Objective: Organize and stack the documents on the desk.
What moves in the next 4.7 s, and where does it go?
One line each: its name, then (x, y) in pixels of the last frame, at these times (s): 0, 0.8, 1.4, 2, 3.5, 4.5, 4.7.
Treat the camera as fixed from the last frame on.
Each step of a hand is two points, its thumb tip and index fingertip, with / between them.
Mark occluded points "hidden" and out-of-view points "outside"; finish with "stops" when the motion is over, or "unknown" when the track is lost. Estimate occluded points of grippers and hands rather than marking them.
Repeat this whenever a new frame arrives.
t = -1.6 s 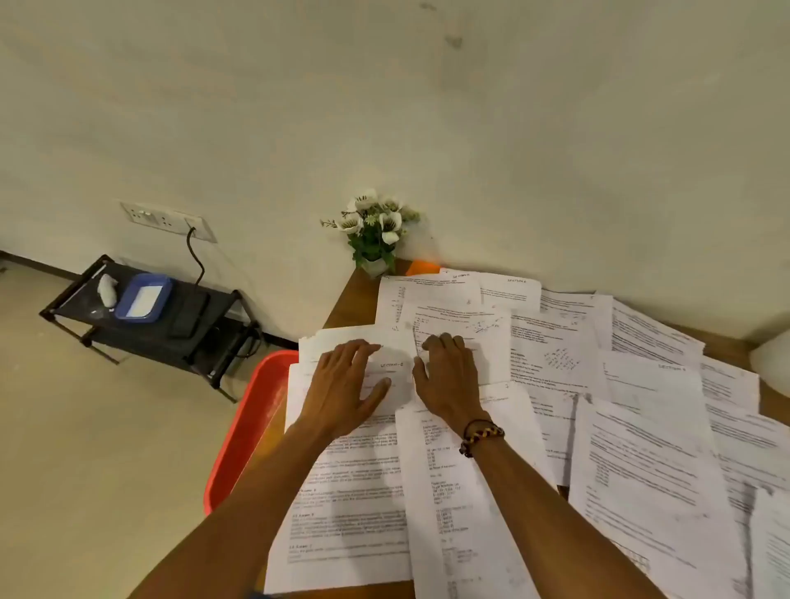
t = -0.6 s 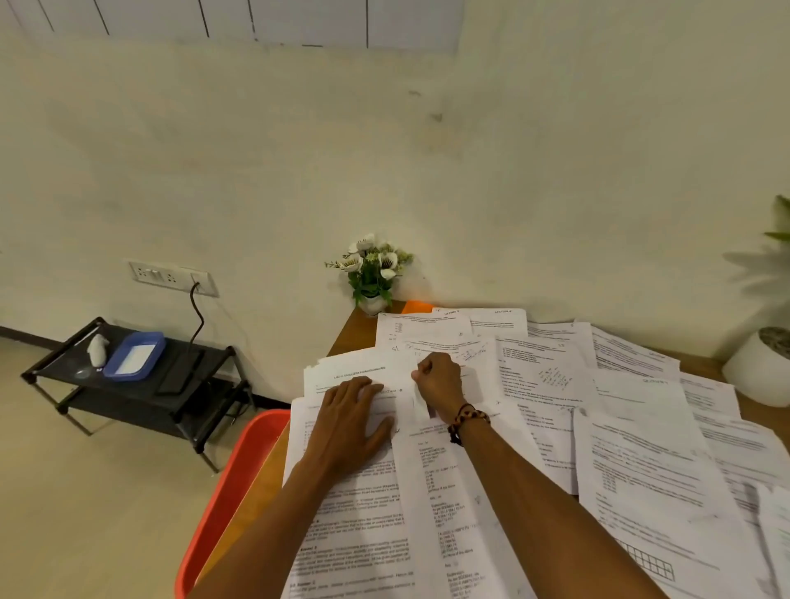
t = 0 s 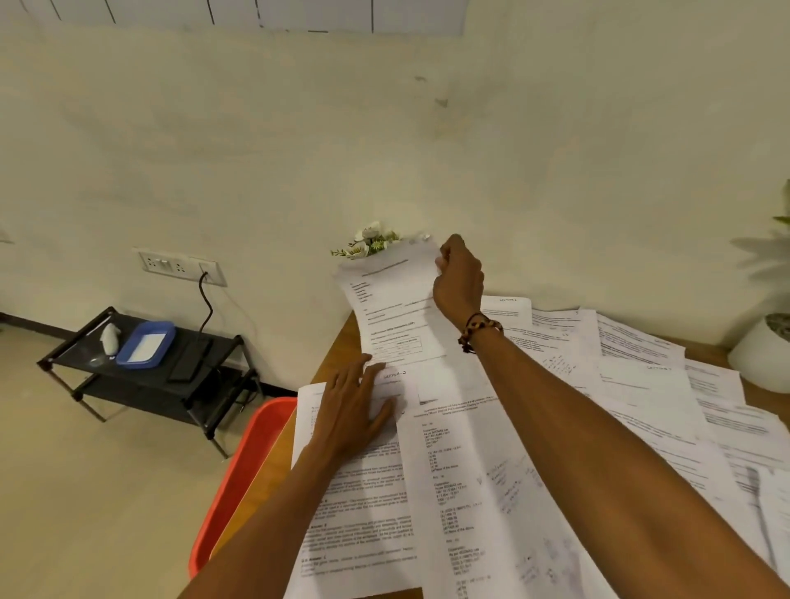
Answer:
printed form with a small table (top of the paper stack): (401, 324) (386, 269) (404, 381) (432, 488) (421, 432) (470, 429) (473, 422)
left hand: (396, 397)/(382, 366) (317, 213)/(327, 204) (409, 278)/(380, 287) (463, 404)/(455, 398) (463, 376)/(465, 343) (509, 374)/(514, 344) (522, 362)/(520, 339)
right hand: (460, 283)/(446, 262) (444, 321)/(465, 293) (533, 369)/(530, 362) (491, 352)/(513, 355) (515, 329)/(526, 313) (599, 357)/(594, 340) (602, 358)/(597, 355)

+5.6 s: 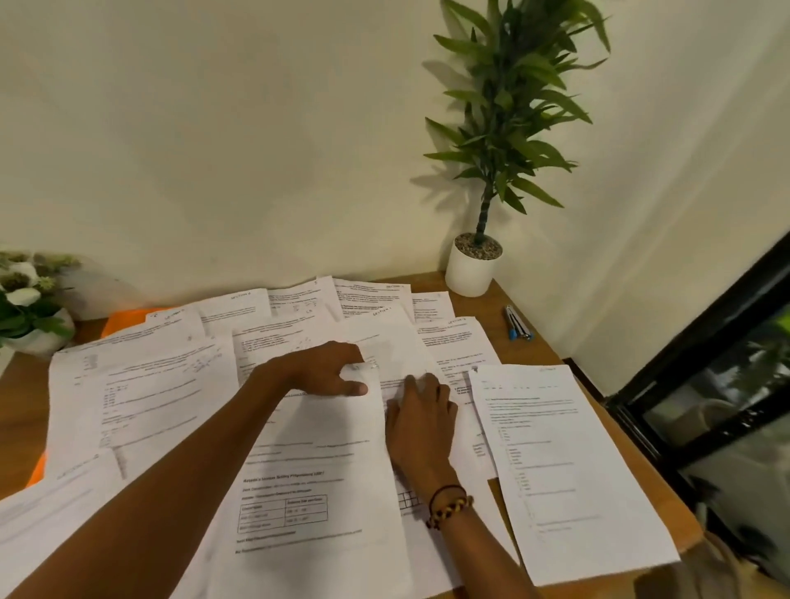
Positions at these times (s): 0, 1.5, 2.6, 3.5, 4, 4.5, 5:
printed form with a small table (top of the paper stack): (311, 484) (465, 482) (548, 468) (454, 475) (451, 470) stops
faintly printed white sheet: (562, 463) (600, 469) (508, 550) hidden hidden hidden hidden
sheet with dense printed paragraphs: (459, 358) (459, 358) (459, 358) (459, 358) (459, 358) (459, 343) (466, 339)
left hand: (365, 388)/(359, 361) (503, 400)/(496, 366) (567, 376)/(552, 335) (467, 399)/(446, 364) (462, 400)/(438, 365) stops
right hand: (397, 402)/(409, 383) (521, 408)/(523, 403) (569, 394)/(573, 375) (500, 368)/(505, 374) (471, 354)/(483, 352) (472, 344)/(478, 343) (481, 330)/(491, 336)

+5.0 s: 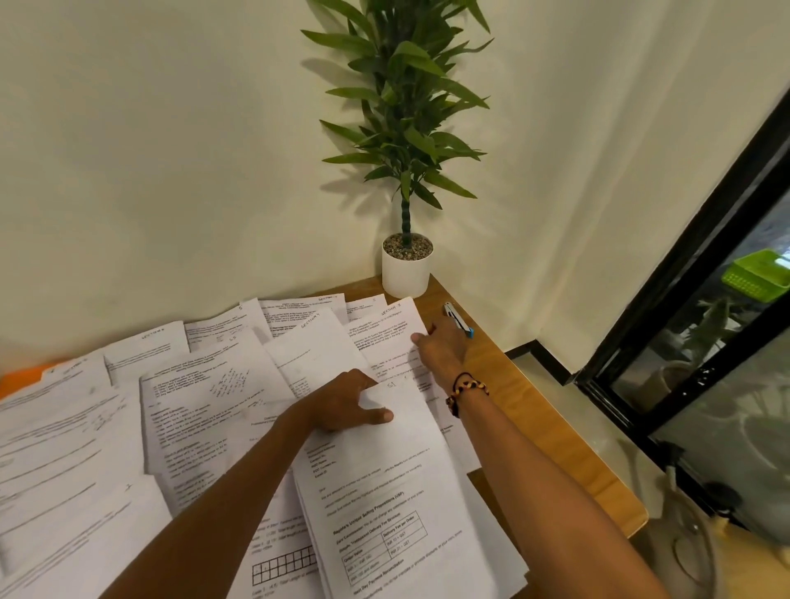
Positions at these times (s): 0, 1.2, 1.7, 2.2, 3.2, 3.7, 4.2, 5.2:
printed form with a small table (top of the paper stack): (385, 494) (391, 483) (451, 424) (420, 464) (334, 494) (323, 490) (325, 490) (328, 408)
sheet with dense printed paragraphs: (395, 348) (473, 333) (584, 531) hidden hidden hidden hidden hidden
lightly printed white sheet: (314, 353) (314, 353) (314, 353) (314, 353) (316, 351) (307, 345) (355, 328) (437, 388)
left hand: (392, 414)/(371, 376) (394, 402)/(370, 366) (413, 338)/(397, 307) (388, 363)/(383, 359) (311, 398)/(309, 380) (306, 396)/(306, 376) (301, 393)/(308, 394) (251, 289)/(256, 295)
right hand: (414, 335)/(423, 340) (507, 258)/(493, 256) (444, 298)/(460, 320) (392, 381)/(394, 349) (349, 363)/(357, 356) (341, 342)/(349, 342) (387, 276)/(387, 265) (283, 341)/(311, 308)

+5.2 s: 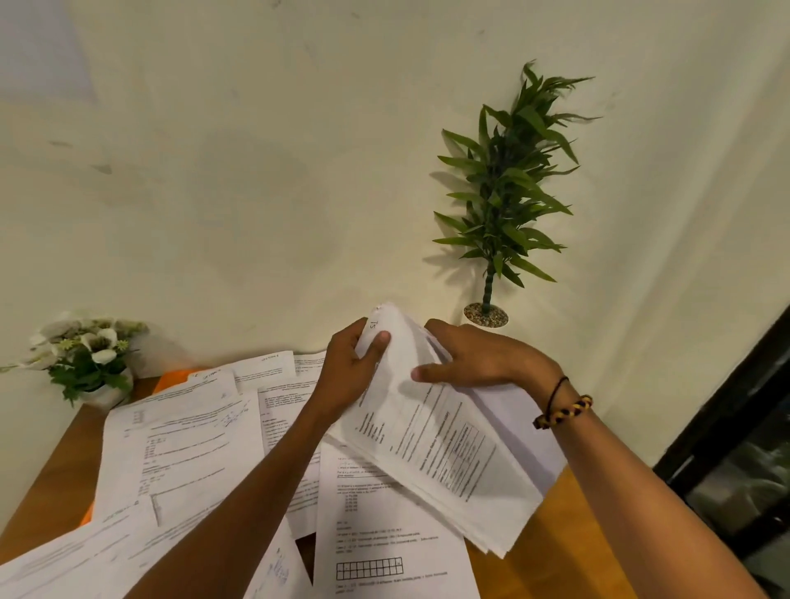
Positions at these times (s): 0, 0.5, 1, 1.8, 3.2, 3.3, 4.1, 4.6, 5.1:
printed form with a small table (top of the paper stack): (434, 432) (407, 465) (387, 490) (350, 477) (344, 480) (348, 463) (304, 363) (283, 370) (282, 387)
printed sheet with a block of blue handwriting: (290, 426) (290, 426) (290, 426) hidden (367, 357) (362, 354) (432, 355) hidden hidden
left hand: (388, 330)/(389, 335) (370, 355)/(370, 363) (356, 393)/(344, 373) (323, 388)/(327, 382) (315, 385)/(319, 380) (313, 373)/(317, 375) (252, 311)/(233, 304) (222, 350)/(222, 346) (264, 359)/(259, 352)
right hand: (411, 371)/(426, 351) (412, 406)/(393, 368) (387, 428)/(384, 405) (371, 393)/(381, 389) (398, 336)/(380, 315) (397, 329)/(373, 313) (342, 321)/(315, 307) (310, 336)/(325, 328) (300, 378)/(308, 352)

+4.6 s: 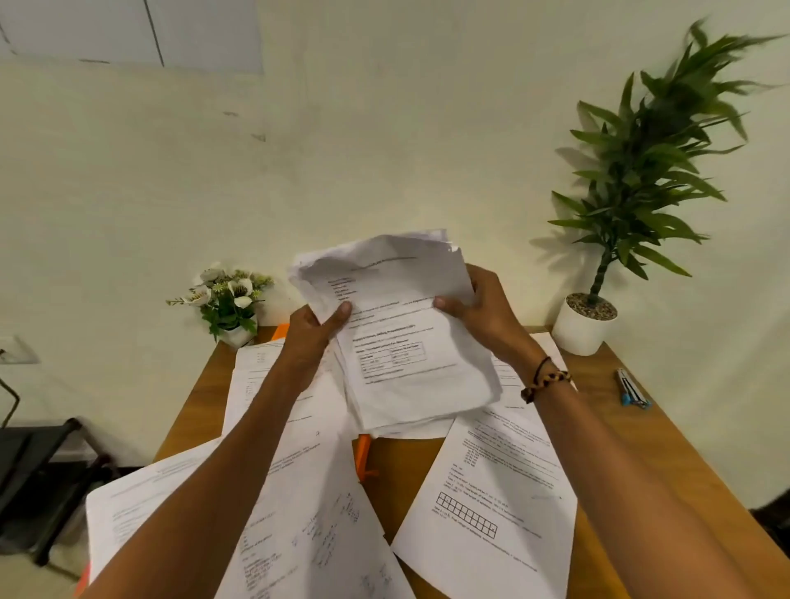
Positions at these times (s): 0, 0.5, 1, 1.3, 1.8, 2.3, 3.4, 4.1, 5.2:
printed form with a small table (top of the paper stack): (401, 331) (401, 346) (394, 350) (395, 352) (401, 462) (363, 555) outside (292, 523) (296, 499)
printed question sheet with a corner scribble: (265, 393) (265, 393) (265, 393) (265, 393) (265, 393) (265, 393) (265, 393) (290, 388) (322, 366)
left hand: (351, 306)/(348, 303) (390, 318)/(384, 311) (377, 338)/(377, 334) (382, 333)/(387, 330) (369, 415)/(364, 393) (308, 486)/(307, 479) (254, 494)/(269, 482) (312, 414)/(314, 398) (305, 387)/(299, 392)
right hand: (431, 303)/(443, 297) (416, 341)/(423, 319) (417, 358)/(421, 342) (434, 351)/(432, 335) (433, 445)/(419, 427) (387, 459)/(386, 422) (315, 456)/(312, 443) (342, 423)/(331, 426) (346, 347)/(338, 348)

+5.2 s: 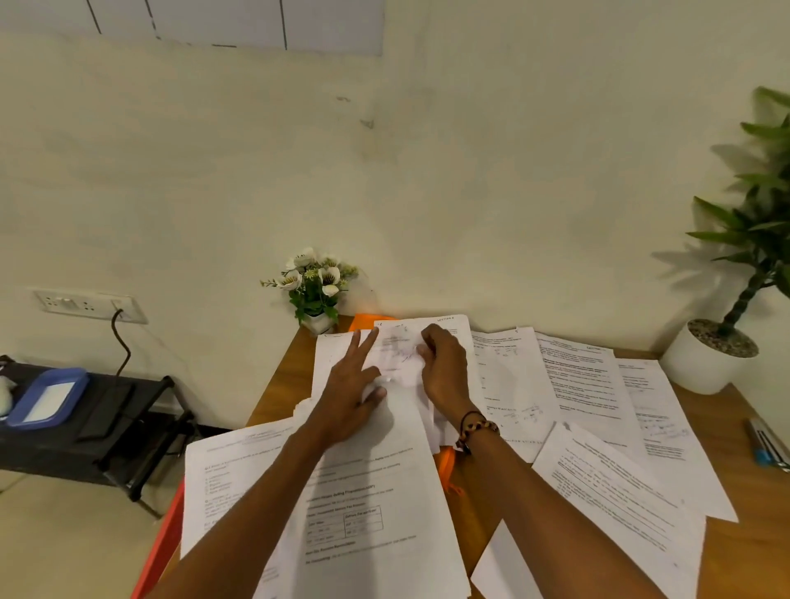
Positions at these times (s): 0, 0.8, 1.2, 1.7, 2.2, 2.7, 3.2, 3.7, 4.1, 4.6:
printed form with a small table (top of the paper stack): (370, 500) (407, 387) (408, 401) (341, 462) (330, 490) (331, 493) (362, 459) (403, 395) (414, 353) (455, 345)
printed question sheet with a corner scribble: (401, 364) (467, 383) (463, 377) (414, 398) (408, 466) (410, 470) hidden hidden hidden hidden
printed question sheet with pen notes: (336, 352) hidden hidden hidden (370, 369) (372, 361) (409, 332) (435, 317) hidden hidden
left hand: (386, 386)/(380, 390) (367, 282)/(362, 288) (370, 296)/(368, 262) (306, 317)/(308, 316) (329, 384)/(320, 363) (331, 387)/(331, 371) (342, 343)/(346, 339) (354, 288)/(353, 275) (383, 253)/(378, 241) (411, 308)/(402, 293)
right hand: (430, 349)/(424, 351) (409, 277)/(404, 289) (401, 281)/(389, 296) (418, 338)/(419, 351) (401, 369)/(414, 369) (411, 368)/(415, 363) (465, 306)/(445, 291) (445, 317)/(436, 322) (437, 306)/(448, 298) (506, 315)/(509, 308)

